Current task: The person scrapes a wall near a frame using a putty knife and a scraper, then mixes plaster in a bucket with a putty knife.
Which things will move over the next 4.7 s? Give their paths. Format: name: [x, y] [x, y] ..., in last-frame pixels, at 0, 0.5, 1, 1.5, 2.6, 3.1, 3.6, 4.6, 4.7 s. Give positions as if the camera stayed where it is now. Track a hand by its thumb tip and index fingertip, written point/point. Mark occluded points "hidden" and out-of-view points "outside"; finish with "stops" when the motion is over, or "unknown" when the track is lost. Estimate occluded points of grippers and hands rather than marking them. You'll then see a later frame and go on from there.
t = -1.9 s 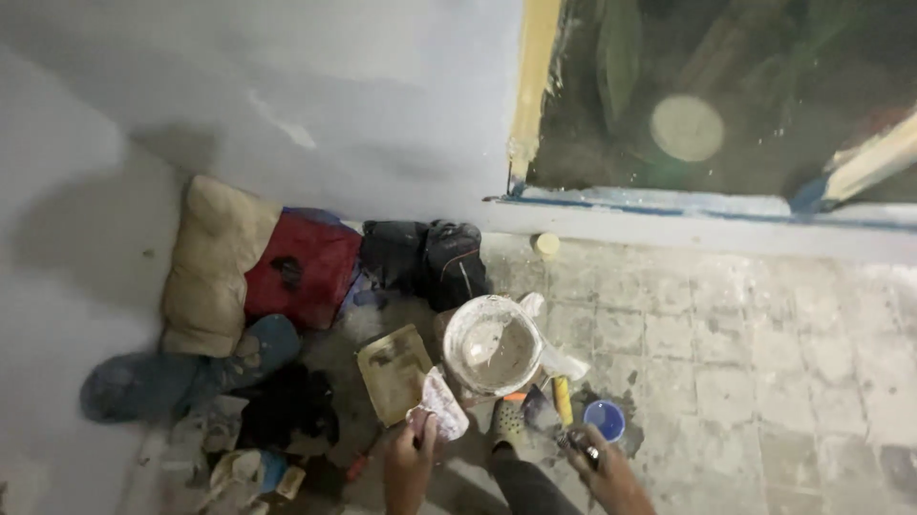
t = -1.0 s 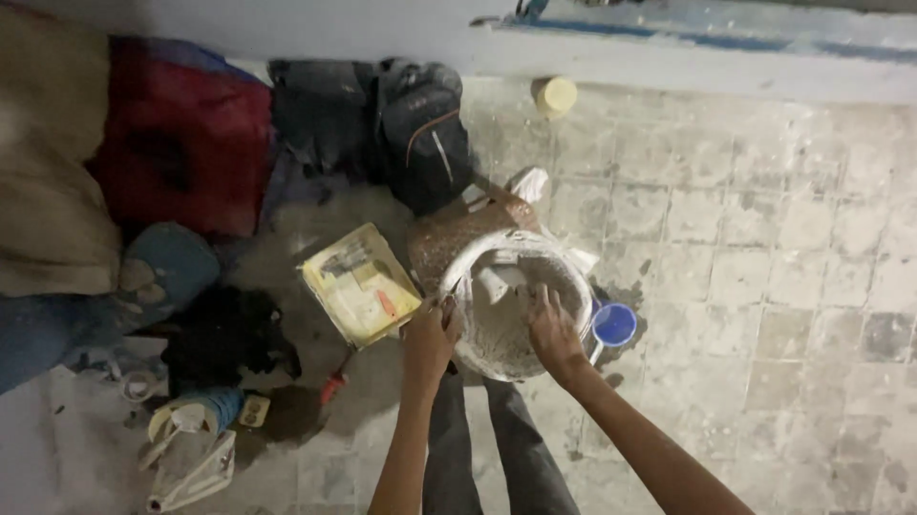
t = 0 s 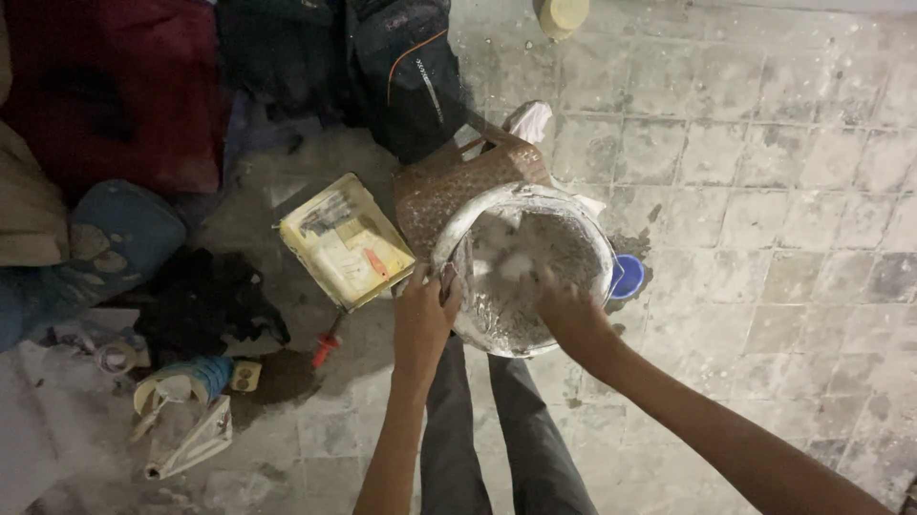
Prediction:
putty knife with black and yellow handle: [534, 278] [558, 295] [565, 324] [545, 300] [555, 321] [539, 311] [551, 330] [548, 323] [536, 304]
plaster-stained dark red scraper: [456, 269] [460, 258] [453, 257] [451, 256] [452, 253] [452, 255] [454, 251] stops
left hand: [459, 279]/[449, 279] [457, 272]/[445, 257] [455, 260]/[443, 256] [452, 261]/[441, 259] [454, 260]/[444, 252] stops
right hand: [561, 303]/[531, 267] [597, 323]/[585, 293] [589, 337]/[594, 338] [563, 319]/[563, 318] [557, 327]/[562, 326] [540, 328]/[544, 327] [551, 345]/[554, 333] [557, 336]/[562, 338] [545, 323]/[545, 316]

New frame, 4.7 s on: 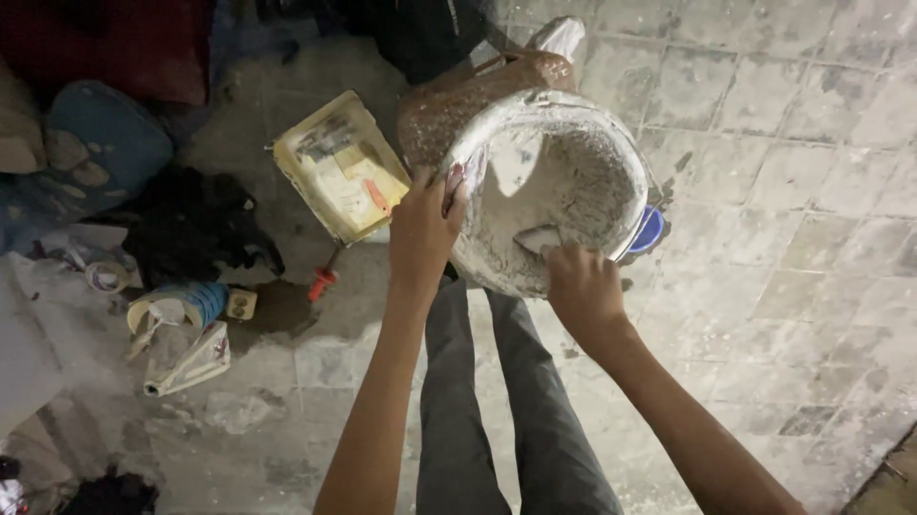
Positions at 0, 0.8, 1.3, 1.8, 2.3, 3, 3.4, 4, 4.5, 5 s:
putty knife with black and yellow handle: [550, 249] [552, 259] [552, 285] [537, 258] [548, 264] [549, 272] [556, 276] [544, 248] [532, 265] [562, 267]
right hand: [558, 271]/[558, 263] [553, 277]/[559, 271] [557, 302]/[554, 284] [534, 270]/[538, 262] [550, 265]/[553, 272] [553, 279]/[561, 273] [563, 293]/[562, 286] [551, 264]/[552, 260] [544, 276]/[549, 275] [563, 284]/[575, 283]

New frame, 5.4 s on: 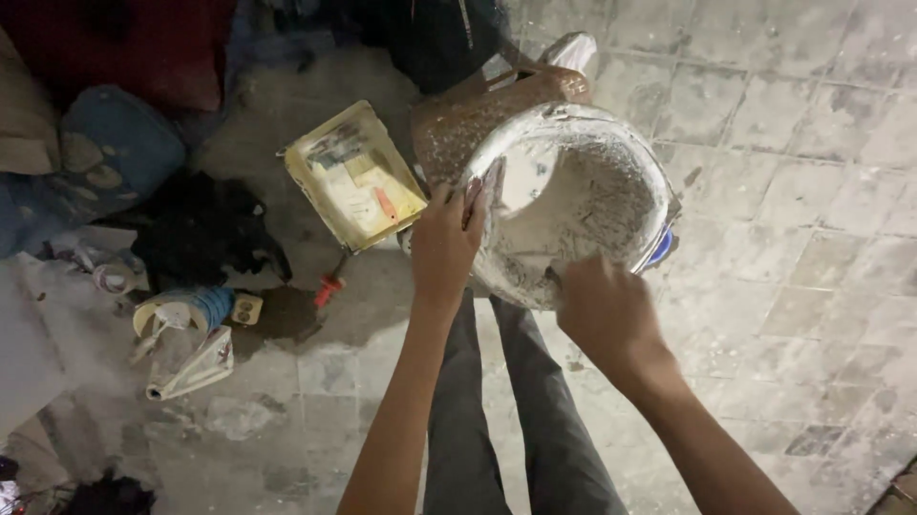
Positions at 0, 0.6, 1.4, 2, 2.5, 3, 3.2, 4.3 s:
putty knife with black and yellow handle: [555, 273] [554, 246] [567, 234] [561, 247] [582, 255] [553, 236] [555, 239] outside
plaster-stained dark red scraper: [483, 189] [485, 195] [483, 192] [484, 193] [441, 224] [449, 230] [452, 235] [669, 508]
left hand: [482, 198]/[472, 196] [487, 200]/[475, 202] [483, 205]/[470, 201] [483, 202]/[470, 195] [422, 231]/[422, 223] [431, 232]/[435, 228] [433, 235]/[434, 233] outside/[618, 472]
right hand: [565, 291]/[573, 287] [557, 256]/[572, 246] [585, 250]/[586, 238] [585, 248]/[584, 222] [608, 267]/[601, 253] [579, 250]/[572, 229] [580, 245]/[582, 223] outside

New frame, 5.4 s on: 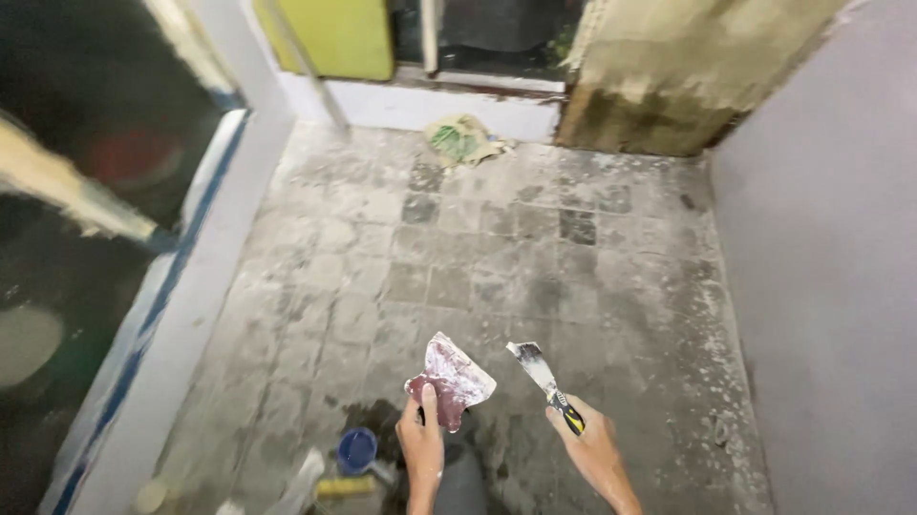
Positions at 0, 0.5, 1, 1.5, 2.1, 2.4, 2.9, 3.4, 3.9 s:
putty knife with black and yellow handle: [550, 391] [545, 188] [579, 56] outside outside outside stops
plaster-stained dark red scraper: [450, 382] [464, 156] [507, 36] outside outside outside outside outside outside
left hand: [427, 389]/[437, 394] [448, 151]/[455, 166] [495, 27]/[499, 46] outside outside outside outside outside outside
right hand: [551, 413]/[556, 406] [542, 197]/[552, 203] [577, 59]/[584, 73] outside outside outside stops

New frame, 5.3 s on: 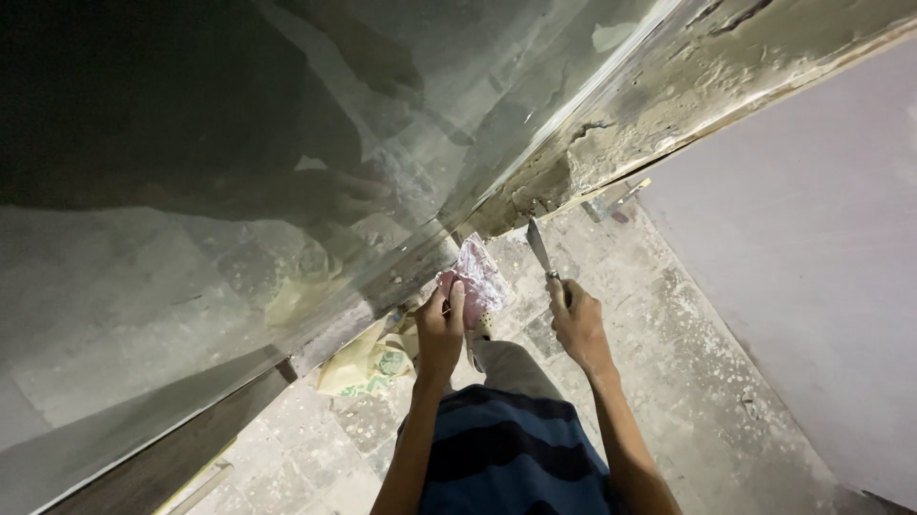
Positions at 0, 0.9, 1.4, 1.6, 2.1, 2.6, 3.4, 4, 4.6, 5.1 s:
putty knife with black and yellow handle: [552, 273] [550, 272] [549, 270] [544, 283] [542, 279] [541, 273] [552, 283] [542, 314] [550, 315] [567, 320]
plaster-stained dark red scraper: [471, 282] [473, 282] [475, 283] [474, 281] [474, 281] [471, 286] [459, 290] [464, 307] [467, 314] [482, 310]
left hand: [459, 284]/[468, 292] [461, 286]/[468, 286] [460, 285]/[472, 294] [459, 285]/[468, 284] [460, 286]/[466, 292] [458, 290]/[466, 290] [444, 295]/[447, 283] [443, 311]/[446, 301] [443, 313]/[452, 326] [456, 317]/[465, 318]
right hand: [552, 283]/[551, 298] [553, 283]/[552, 294] [551, 278]/[550, 292] [547, 292]/[544, 304] [544, 289]/[539, 299] [543, 282]/[540, 294] [546, 287]/[553, 291] [540, 337]/[557, 313] [548, 340]/[564, 316] [566, 343]/[582, 319]

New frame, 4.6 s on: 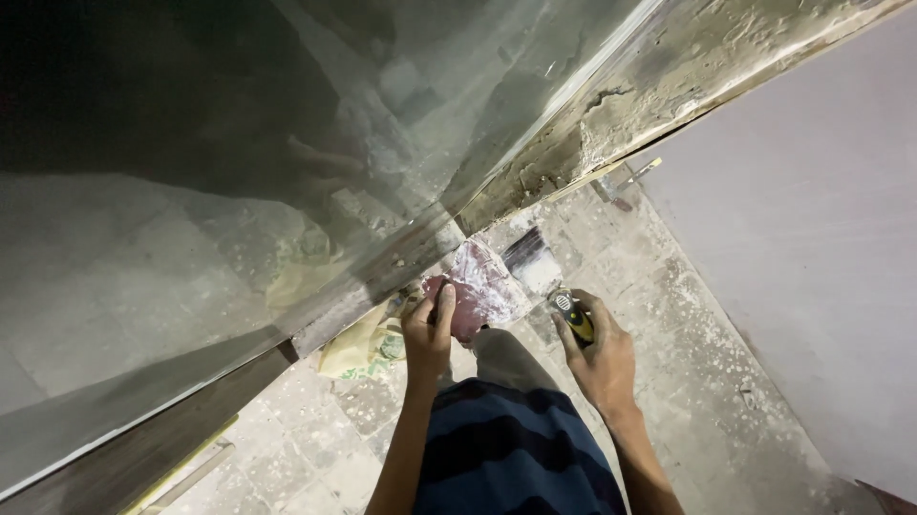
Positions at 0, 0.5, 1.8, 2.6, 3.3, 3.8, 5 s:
putty knife with black and yellow handle: [557, 293] [575, 299] [570, 351] [512, 388] [547, 375] [542, 370] [546, 358]
plaster-stained dark red scraper: [473, 290] [489, 286] [501, 306] [462, 321] [476, 315] [479, 325] [483, 319]
left hand: [449, 289]/[458, 303] [463, 293]/[471, 294] [475, 309]/[485, 314] [439, 315]/[451, 319] [465, 324]/[463, 342] [463, 332]/[470, 331] [468, 329]/[469, 328]
right hand: [555, 318]/[572, 294] [573, 321]/[590, 298] [569, 375]/[581, 340] [528, 412]/[531, 379] [568, 394]/[540, 401] [561, 382]/[536, 399] [551, 377]/[551, 369]

